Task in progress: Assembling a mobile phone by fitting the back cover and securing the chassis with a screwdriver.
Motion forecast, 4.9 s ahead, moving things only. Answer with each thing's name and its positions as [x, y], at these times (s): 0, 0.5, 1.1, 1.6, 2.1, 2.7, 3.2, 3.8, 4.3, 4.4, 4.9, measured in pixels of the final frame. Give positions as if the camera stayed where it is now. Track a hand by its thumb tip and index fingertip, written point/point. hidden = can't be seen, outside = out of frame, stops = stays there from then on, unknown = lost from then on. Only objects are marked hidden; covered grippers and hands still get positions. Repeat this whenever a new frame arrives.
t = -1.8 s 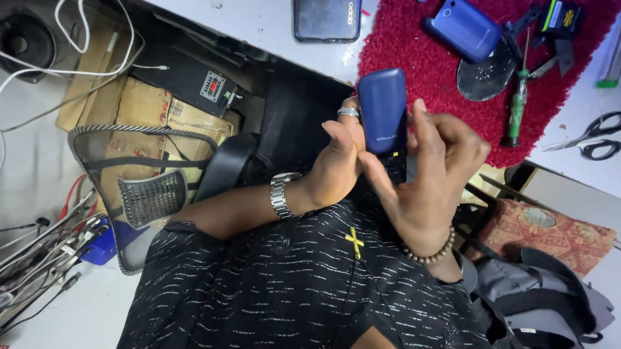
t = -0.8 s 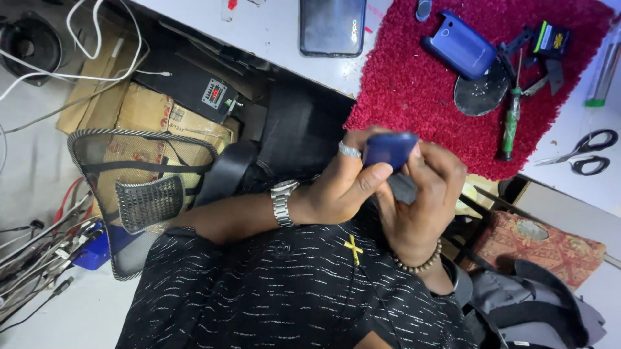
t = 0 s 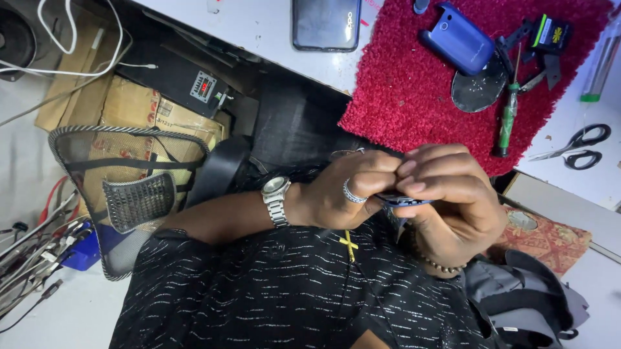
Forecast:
black flip phone chassis: [396, 209] [385, 168] [383, 145] [376, 144] [381, 145] [388, 173] [390, 172] [399, 194] [404, 209] [405, 210] [409, 211]
rounded blue lid cover: [403, 203] [391, 144] [401, 167] [439, 131] [424, 139] [384, 129] [382, 129] [394, 160] [415, 203] [416, 204] [421, 204]
left hand: [391, 205]/[394, 184] [384, 169]/[383, 131] [369, 150]/[377, 126] [335, 138]/[386, 122] [339, 137]/[385, 116] [338, 148]/[374, 103] [384, 150]/[395, 113] [387, 185]/[398, 149] [389, 190]/[393, 186] [393, 190]/[393, 190] [396, 188]/[400, 189]
right hand: [398, 205]/[414, 192] [381, 159]/[419, 122] [429, 161]/[450, 154] [454, 164]/[473, 132] [410, 168]/[453, 135] [366, 160]/[414, 136] [372, 169]/[408, 143] [431, 183]/[458, 156] [419, 209]/[414, 189] [419, 212]/[414, 192] [428, 206]/[422, 193]

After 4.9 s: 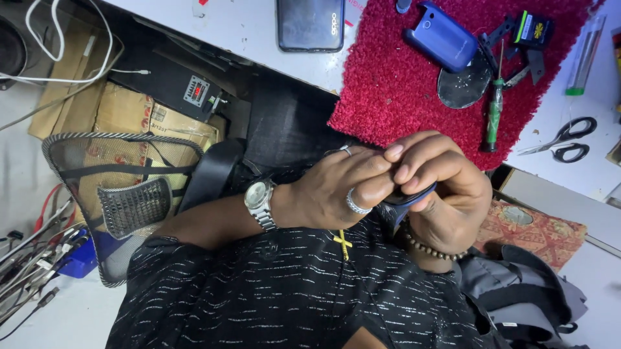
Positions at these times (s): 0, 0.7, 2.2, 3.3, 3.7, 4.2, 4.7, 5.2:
black flip phone chassis: [398, 206] [411, 162] [377, 136] [369, 143] [371, 142] [406, 143] [409, 135] [426, 153]
rounded blue lid cover: [409, 199] [421, 164] hidden [397, 71] [395, 70] [387, 88] [385, 71] [412, 67]
left hand: [385, 183]/[389, 185] [394, 186]/[403, 154] [387, 125]/[371, 119] [347, 101]/[383, 83] [351, 102]/[381, 81] [350, 101]/[369, 72] [370, 110]/[364, 65] [382, 103]/[396, 45]
right hand: [414, 200]/[409, 187] [449, 154]/[443, 146] [377, 158]/[406, 120] [360, 165]/[390, 126] [371, 165]/[389, 127] [405, 159]/[387, 124] [443, 134]/[377, 122] [448, 157]/[396, 139]

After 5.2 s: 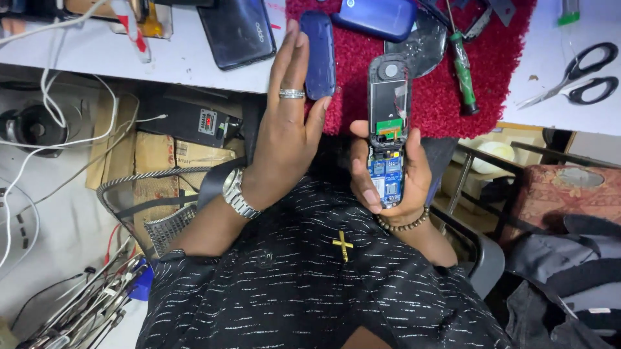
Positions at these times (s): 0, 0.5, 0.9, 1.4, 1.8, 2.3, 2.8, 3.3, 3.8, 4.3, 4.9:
black flip phone chassis: [388, 134] [369, 154] [349, 161] [309, 133] [312, 106] [309, 109] [316, 126] [316, 129] [317, 129] [315, 132] [283, 110]
rounded blue lid cover: [318, 55] [298, 37] [298, 37] [298, 37] [298, 37] [298, 37] [298, 37] [298, 37] [298, 37] [298, 37] hidden
notched blue back cover: [376, 14] [376, 14] [376, 14] [376, 14] [376, 14] [395, 4] [397, 77] [451, 70] [442, 89] [450, 111] [439, 146]
left hand: [329, 94]/[303, 38] [312, 133]/[323, 107] [317, 139]/[363, 128] [273, 115]/[339, 83] [273, 88]/[342, 54] [270, 90]/[342, 56] [281, 104]/[347, 74] [282, 105]/[347, 78] [284, 108]/[346, 81] [278, 106]/[338, 80] [212, 70]/[304, 73]
right hand: [415, 132]/[352, 126] [397, 153]/[336, 148] [373, 170]/[333, 173] [360, 160]/[341, 170] [379, 19]/outside [376, 28]/outside [377, 87]/[425, 54] [488, 88]/[425, 59] [479, 90]/[413, 76] [487, 124]/[437, 101] [473, 162]/[419, 135]

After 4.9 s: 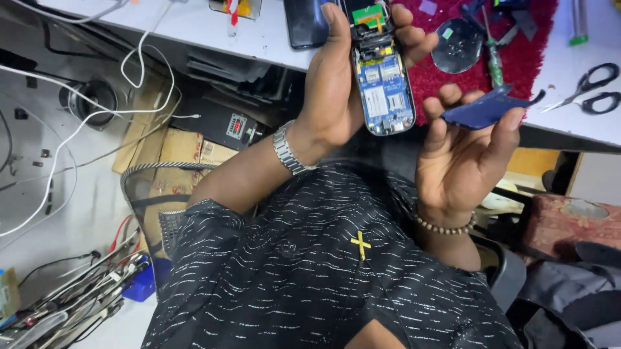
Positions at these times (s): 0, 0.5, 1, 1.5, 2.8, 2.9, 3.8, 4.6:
black flip phone chassis: [376, 48] [399, 44] [373, 28] [372, 38] [363, 20] [363, 23] [377, 23] [418, 27]
notched blue back cover: [485, 109] [489, 127] [488, 142] [408, 88] [482, 96] [472, 100] [466, 120] [512, 89]
left hand: [329, 10]/[401, 16] [355, 11]/[423, 3] outside [338, 40]/outside [312, 1]/outside [313, 3]/outside [333, 6]/outside [377, 28]/outside
right hand: [516, 118]/[469, 98] [521, 133]/[465, 119] [447, 155]/[535, 119] [396, 109]/[426, 73] [512, 102]/[479, 67] [501, 107]/[458, 81] [481, 126]/[466, 99] [466, 76]/[484, 81]

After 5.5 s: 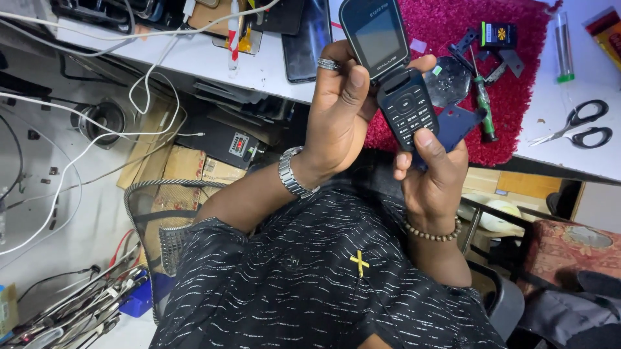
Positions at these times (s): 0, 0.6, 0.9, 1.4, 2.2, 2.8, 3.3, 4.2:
black flip phone chassis: [392, 74] [391, 77] [389, 76] [363, 86] [358, 86] [351, 77] [381, 136] [363, 113]
notched blue back cover: [454, 126] [448, 128] [449, 130] [388, 180] [388, 187] [456, 154] [499, 141] [423, 97]
left hand: [358, 74]/[365, 49] [359, 70]/[367, 51] [357, 66]/[367, 52] [350, 58]/[379, 44] [300, 55]/[389, 30] [298, 45]/[379, 23] [404, 147]/[411, 113] [346, 89]/[395, 87]
right hand: [420, 131]/[422, 116] [414, 134]/[410, 123] [411, 134]/[412, 133] [387, 156]/[399, 142] [384, 161]/[402, 152] [458, 181]/[473, 138] [490, 146]/[521, 138] [418, 107]/[432, 99]

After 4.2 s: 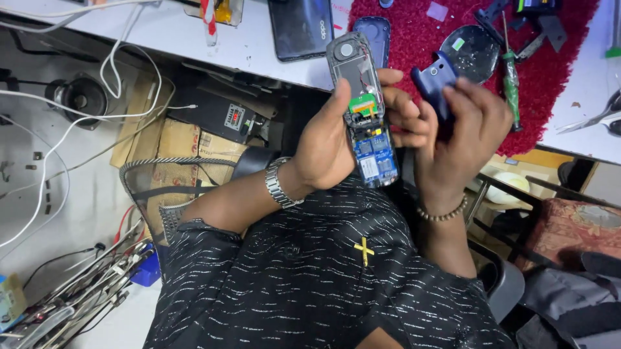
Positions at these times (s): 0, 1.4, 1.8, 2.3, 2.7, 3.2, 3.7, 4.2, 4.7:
black flip phone chassis: [364, 112] [404, 165] [416, 168] [421, 154] [412, 135] [405, 143] [365, 131] [366, 130] [353, 103]
left hand: [343, 84]/[403, 80] [364, 175]/[403, 107] [374, 178]/[418, 122] [406, 184]/[423, 122] [414, 153]/[407, 110] [370, 107]/[412, 96] [338, 97]/[392, 94] [334, 99]/[395, 89] [317, 72]/[380, 51]
right hand: [430, 100]/[448, 89] [410, 193]/[442, 149] [422, 203]/[453, 153] [421, 181]/[445, 120] [432, 165]/[417, 106] [435, 138]/[416, 103] [389, 129]/[415, 121] [409, 177]/[408, 168] [419, 103]/[469, 78]

